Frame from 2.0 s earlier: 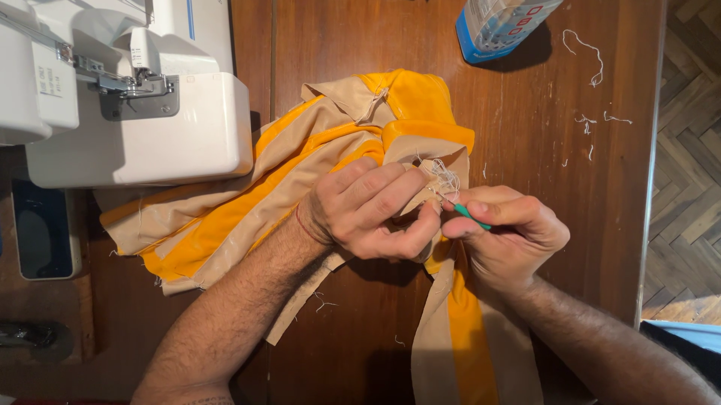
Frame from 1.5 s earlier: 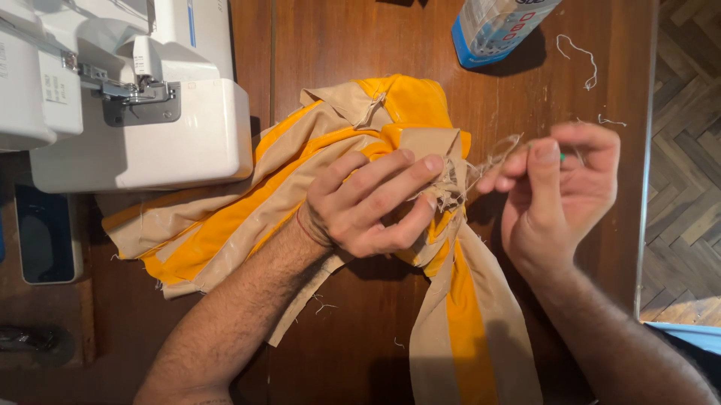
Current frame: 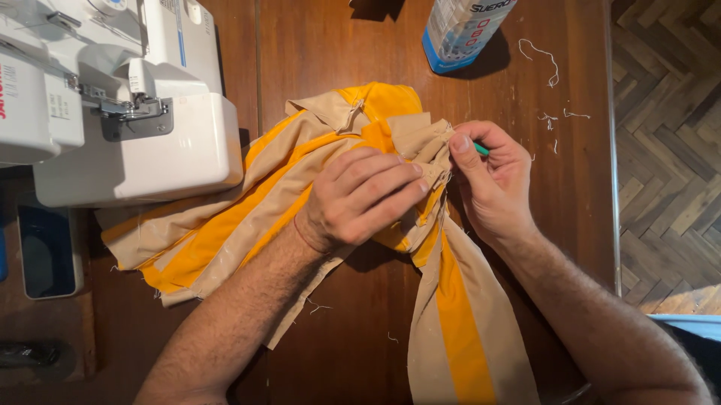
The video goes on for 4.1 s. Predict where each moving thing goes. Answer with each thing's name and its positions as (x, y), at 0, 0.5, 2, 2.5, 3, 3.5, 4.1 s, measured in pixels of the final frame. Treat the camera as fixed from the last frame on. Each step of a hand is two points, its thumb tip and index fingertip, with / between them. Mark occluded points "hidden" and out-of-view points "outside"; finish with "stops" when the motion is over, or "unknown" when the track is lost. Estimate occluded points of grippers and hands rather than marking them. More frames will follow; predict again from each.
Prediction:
yellow and beige striped garment: (347, 186) (343, 199) (333, 214) (332, 216) (341, 198) stops
green-handled seam ripper: (479, 149) (470, 163) hidden (472, 189) (479, 154) (474, 154) (503, 132)
left hand: (421, 195)/(429, 185) (412, 196)/(417, 183) (398, 206)/(409, 175) (403, 189)/(401, 174) (407, 163)/(412, 169) (437, 185)/(428, 149) (390, 144)/(415, 146)
right hand: (459, 137)/(449, 145) (442, 146)/(435, 155) (435, 185)/(431, 176) (443, 167)/(440, 164) (450, 156)/(453, 158) (447, 154)/(446, 160) (483, 116)/(469, 126)

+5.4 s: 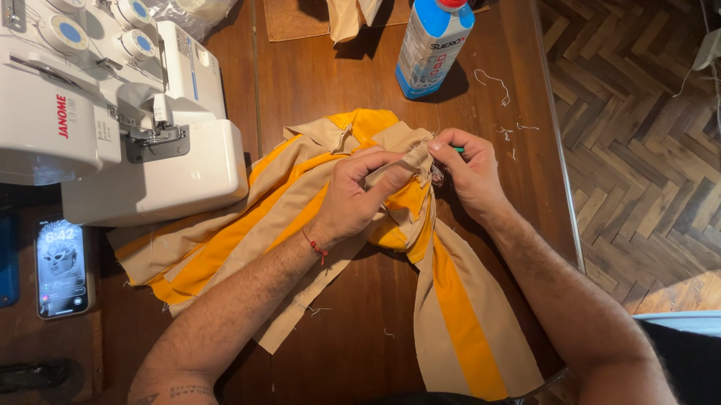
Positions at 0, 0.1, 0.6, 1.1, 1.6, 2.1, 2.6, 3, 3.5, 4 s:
green-handled seam ripper: (456, 150) (456, 150) (457, 151) (444, 159) (450, 151) (457, 172) (456, 191) (451, 191) (455, 191) (435, 193)
left hand: (405, 168)/(415, 168) (407, 170)/(415, 166) (412, 161)/(410, 191) (408, 211)/(420, 206) (411, 213)/(415, 208) (414, 206)/(421, 205) (417, 208)/(424, 204) (416, 209)/(424, 204) (414, 210)/(424, 207) (420, 215)/(432, 204)
right hand: (430, 141)/(433, 158) (428, 141)/(431, 158) (430, 147)/(435, 160) (421, 159)/(428, 171) (432, 164)/(431, 163) (447, 174)/(443, 170) (442, 194)/(443, 190) stops

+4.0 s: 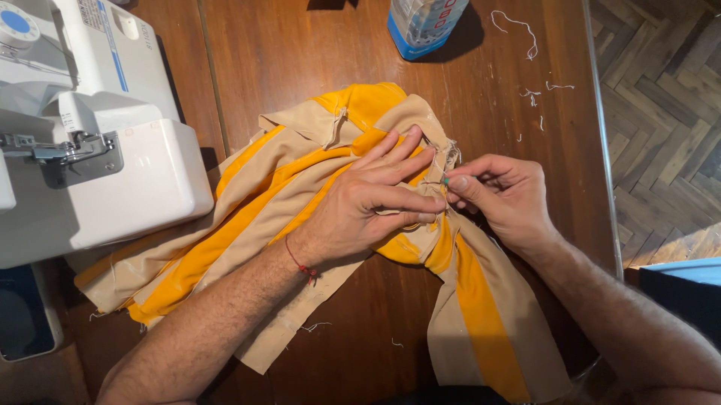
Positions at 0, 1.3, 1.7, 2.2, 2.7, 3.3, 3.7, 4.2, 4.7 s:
yellow and beige striped garment: (344, 200) (367, 258) (351, 269) (331, 236) (342, 232) (368, 254) (372, 246) (361, 239) (351, 214)
green-handled seam ripper: (445, 181) (490, 110) (458, 187) (450, 259) (444, 215) (481, 186) (487, 167) (490, 176) (466, 223)
left hand: (430, 218)/(444, 205) (430, 193)/(442, 184) (426, 260)/(412, 228) (398, 280)/(406, 277) (449, 258)/(439, 247) (291, 171)/(308, 180) (319, 84)/(329, 93) (468, 231)/(477, 200) (422, 258)/(440, 241)
right hand: (452, 180)/(450, 176) (475, 106)/(449, 95) (494, 176)/(445, 175) (462, 271)/(441, 246) (473, 225)/(450, 205) (519, 178)/(478, 175) (515, 163)/(487, 159) (536, 173)/(493, 163) (493, 232)/(466, 214)

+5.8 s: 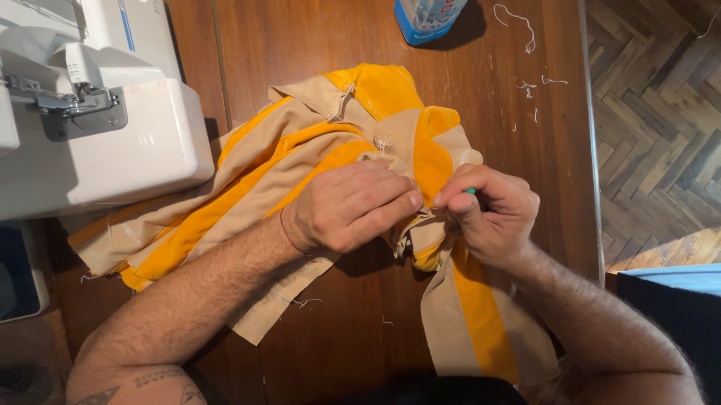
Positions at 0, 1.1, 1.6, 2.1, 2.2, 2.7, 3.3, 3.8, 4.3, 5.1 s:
yellow and beige striped garment: (344, 180) (351, 187) (342, 189) (341, 190) (341, 189) (339, 190) stops
green-handled seam ripper: (465, 192) (483, 196) (456, 185) (446, 176) (443, 177) stops
left hand: (404, 211)/(421, 200) (451, 207)/(448, 223) (411, 173)/(416, 191) (410, 184)/(409, 203) (412, 185)/(412, 203) (415, 187)/(415, 204) (401, 179)/(408, 192) (398, 181)/(402, 194) (401, 182)/(406, 191) (397, 177)/(403, 189)
right hand: (455, 200)/(439, 203) (509, 214)/(505, 199) (492, 169)/(459, 174) (473, 153)/(447, 167) (470, 153)/(445, 169) (456, 152)/(434, 172) (474, 150)/(443, 171) (466, 157)/(442, 174) (463, 157)/(440, 175) (470, 158)/(443, 173)

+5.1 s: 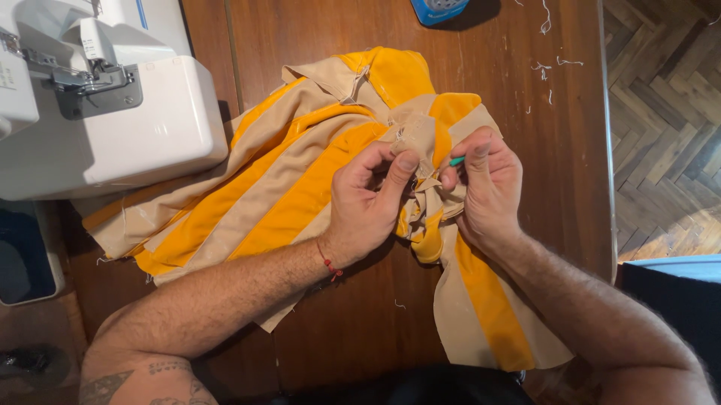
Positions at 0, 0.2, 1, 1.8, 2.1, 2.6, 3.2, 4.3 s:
green-handled seam ripper: (455, 161) (453, 159) (448, 164) (435, 153) (439, 151) (438, 152) (433, 164) (437, 158)
left hand: (411, 156)/(416, 168) (410, 155)/(414, 170) (409, 155)/(415, 164) (411, 138)/(412, 143) (408, 143)/(409, 159) (407, 144)/(410, 161) (401, 144)/(402, 163) (395, 142)/(398, 159)
right hand: (484, 136)/(456, 154) (479, 135)/(455, 153) (461, 140)/(448, 156) (451, 135)/(436, 142) (455, 133)/(434, 143) (449, 135)/(428, 146) (450, 145)/(430, 158) (452, 137)/(429, 151)

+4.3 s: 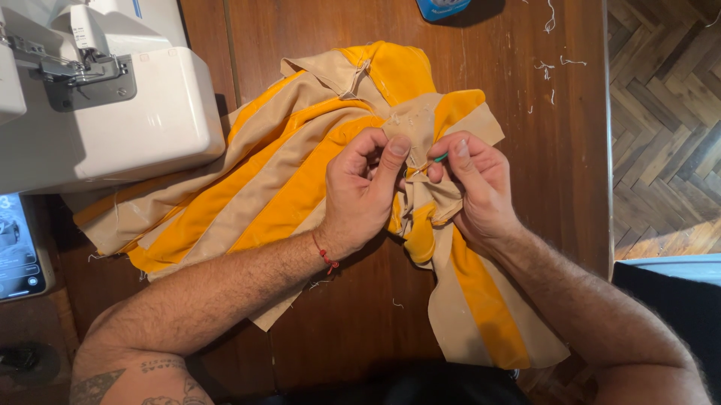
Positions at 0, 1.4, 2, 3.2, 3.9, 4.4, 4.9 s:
right hand: (455, 139)/(431, 152) (466, 131)/(442, 141) (462, 133)/(441, 142) (461, 139)/(437, 144) (479, 143)/(456, 152) (467, 144)/(446, 155) (476, 137)/(453, 146)

